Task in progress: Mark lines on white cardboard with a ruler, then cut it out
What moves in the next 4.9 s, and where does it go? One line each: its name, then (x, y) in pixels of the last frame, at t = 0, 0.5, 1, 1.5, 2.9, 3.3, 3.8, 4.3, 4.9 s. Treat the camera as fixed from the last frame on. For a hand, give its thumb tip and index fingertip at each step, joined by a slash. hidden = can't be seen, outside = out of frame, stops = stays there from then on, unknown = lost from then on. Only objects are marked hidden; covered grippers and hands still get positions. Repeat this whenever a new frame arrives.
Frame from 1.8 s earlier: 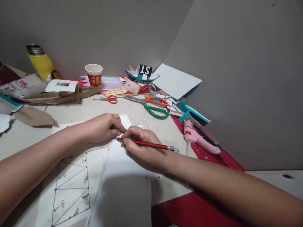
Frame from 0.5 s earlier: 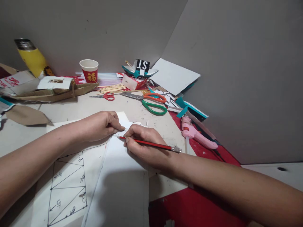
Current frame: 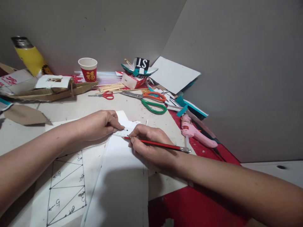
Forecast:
clear plastic ruler: (132, 134) (133, 134) (133, 135) (134, 134) (135, 134) (135, 134) (135, 134) (135, 133) (154, 125)
red pencil: (155, 144) (165, 146) (173, 147) (177, 147) (178, 146) (179, 146) (187, 147) (181, 151) (207, 139)
left hand: (120, 129)/(123, 136) (119, 129)/(124, 136) (119, 129)/(124, 135) (119, 129)/(123, 135) (119, 128)/(124, 135) (119, 129)/(124, 134) (119, 129)/(125, 134) (117, 128)/(125, 123) (113, 120)/(113, 115)
right hand: (136, 140)/(132, 145) (140, 141)/(138, 146) (145, 142)/(144, 147) (149, 143)/(148, 148) (149, 143)/(148, 146) (150, 143)/(149, 145) (156, 145)/(155, 146) (159, 142)/(149, 135) (168, 125)/(164, 123)

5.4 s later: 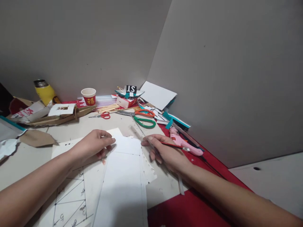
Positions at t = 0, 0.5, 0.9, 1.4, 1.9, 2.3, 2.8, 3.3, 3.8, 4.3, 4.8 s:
white cardboard strip: (122, 186) (127, 189) (128, 163) (129, 150) (118, 164) (90, 187) (99, 202) (118, 117) (107, 117) (123, 131) (121, 126)
clear plastic ruler: (146, 141) (149, 145) (173, 127) (172, 127) (168, 126) (174, 129) (158, 143) (198, 127) (182, 135) (182, 135) (174, 133)
red pencil: (168, 145) (170, 147) (200, 145) (200, 146) (196, 147) (200, 151) (187, 158) (223, 155) (210, 166) (211, 159) (205, 160)
left hand: (118, 140)/(114, 141) (118, 143)/(111, 140) (104, 115)/(100, 109) (97, 109)/(92, 102) (100, 111)/(98, 106) (109, 118)/(115, 108) (131, 141)/(135, 136) (104, 130)/(103, 118) (129, 145)/(133, 139) (129, 151)/(133, 143) (121, 142)/(126, 128)
right hand: (147, 136)/(144, 141) (147, 137)/(145, 141) (174, 123)/(161, 127) (179, 125)/(159, 128) (168, 131)/(157, 129) (166, 137)/(161, 132) (150, 161)/(152, 155) (175, 136)/(179, 131) (163, 146)/(163, 142) (166, 146)/(169, 141) (159, 147)/(163, 146)

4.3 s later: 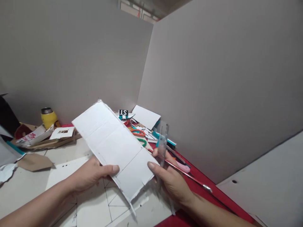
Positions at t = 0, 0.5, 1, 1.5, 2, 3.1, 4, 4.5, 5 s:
white cardboard strip: (116, 150) (114, 146) (118, 152) (120, 154) (114, 165) (119, 179) stops
clear plastic ruler: (161, 153) (156, 151) (147, 154) (145, 155) (133, 166) (125, 188) (127, 187) stops
red pencil: (183, 172) (178, 173) (169, 176) (170, 178) (159, 182) (157, 196) (157, 193) (158, 195) (158, 196)
left hand: (120, 167)/(124, 161) (113, 160)/(119, 148) (115, 166)/(121, 156) (115, 167)/(121, 159) (109, 176)/(115, 170) (114, 182)/(114, 189) (113, 186)/(113, 186) (112, 188)/(112, 185) (111, 188)/(112, 185)
right hand: (149, 163)/(154, 158) (145, 163)/(149, 163) (139, 172)/(145, 168) (140, 177)/(144, 171) (140, 178)/(139, 169) (139, 190)/(132, 185) (140, 187)/(135, 182) (140, 189)/(136, 184) (141, 190)/(137, 184)

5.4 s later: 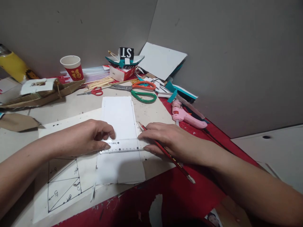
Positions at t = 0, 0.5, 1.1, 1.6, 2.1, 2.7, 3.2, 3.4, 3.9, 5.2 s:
white cardboard strip: (119, 137) (119, 137) (119, 137) (119, 137) (119, 137) (118, 140) (113, 143) (110, 147) (110, 153) (84, 177)
clear plastic ruler: (128, 145) (128, 146) (128, 146) (129, 146) (127, 145) (127, 153) (125, 162) (131, 145) (158, 97) (145, 117)
red pencil: (166, 153) (165, 153) (164, 154) (164, 154) (163, 152) (166, 160) (171, 165) (188, 156) (203, 118) (187, 126)
left hand: (108, 145)/(112, 143) (107, 145)/(110, 146) (108, 145)/(116, 143) (107, 146)/(115, 145) (101, 110)/(98, 107) (104, 107)/(101, 104) (105, 109)/(103, 113) (99, 114)/(97, 115) (101, 108)/(104, 112) (100, 130)/(98, 123)
right hand: (146, 147)/(140, 141) (145, 147)/(141, 143) (146, 148)/(141, 144) (146, 149)/(139, 142) (148, 150)/(139, 140) (149, 153)/(147, 157) (146, 159)/(141, 162) (153, 147)/(150, 151) (164, 107)/(163, 109) (152, 120)/(150, 119)

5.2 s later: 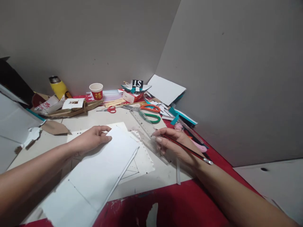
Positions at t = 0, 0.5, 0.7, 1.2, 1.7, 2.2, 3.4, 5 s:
white cardboard strip: (97, 177) (118, 161) (122, 170) (120, 171) (119, 167) (119, 167) (91, 184) (91, 183)
clear plastic ruler: (150, 135) (153, 134) (152, 133) (151, 133) (148, 136) (148, 137) (148, 149) (116, 163)
red pencil: (181, 146) (183, 146) (183, 145) (180, 145) (176, 145) (176, 146) (185, 153) (183, 168)
left hand: (115, 140)/(114, 135) (105, 130)/(96, 132) (108, 137)/(99, 139) (108, 141)/(100, 141) (105, 138)/(100, 137) (105, 138)/(101, 138) (123, 140)/(125, 127) (94, 186)/(113, 158)
right hand: (155, 139)/(153, 137) (156, 137)/(154, 135) (156, 136)/(154, 134) (154, 137)/(153, 135) (151, 138)/(150, 137) (149, 139)/(151, 140) (150, 146)/(154, 150) (151, 153)/(153, 164)

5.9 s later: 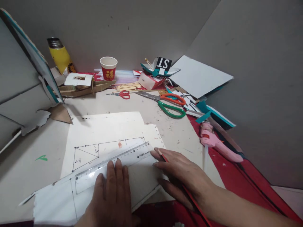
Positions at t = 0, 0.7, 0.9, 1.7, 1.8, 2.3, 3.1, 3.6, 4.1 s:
white cardboard strip: (97, 191) (97, 191) (97, 191) (97, 191) (97, 191) (100, 190) (99, 188) (102, 182) (103, 179)
clear plastic ruler: (114, 166) (111, 168) (111, 168) (112, 166) (113, 166) (113, 165) (115, 165) (119, 160) (118, 160)
red pencil: (186, 192) (181, 194) (181, 194) (181, 192) (181, 192) (177, 189) (176, 188) (180, 189) (182, 190)
left hand: (136, 201)/(127, 171) (131, 198)/(123, 171) (138, 199)/(124, 170) (138, 201)/(127, 168) (141, 202)/(128, 168) (143, 210)/(129, 166) (140, 202)/(132, 169) (146, 207)/(134, 165) (146, 203)/(132, 164)
right hand: (165, 177)/(155, 167) (165, 182)/(155, 176) (166, 182)/(156, 176) (166, 183)/(155, 176) (166, 183)/(155, 176) (167, 185)/(155, 177) (168, 187)/(157, 180) (172, 190)/(160, 181) (172, 187)/(160, 180)

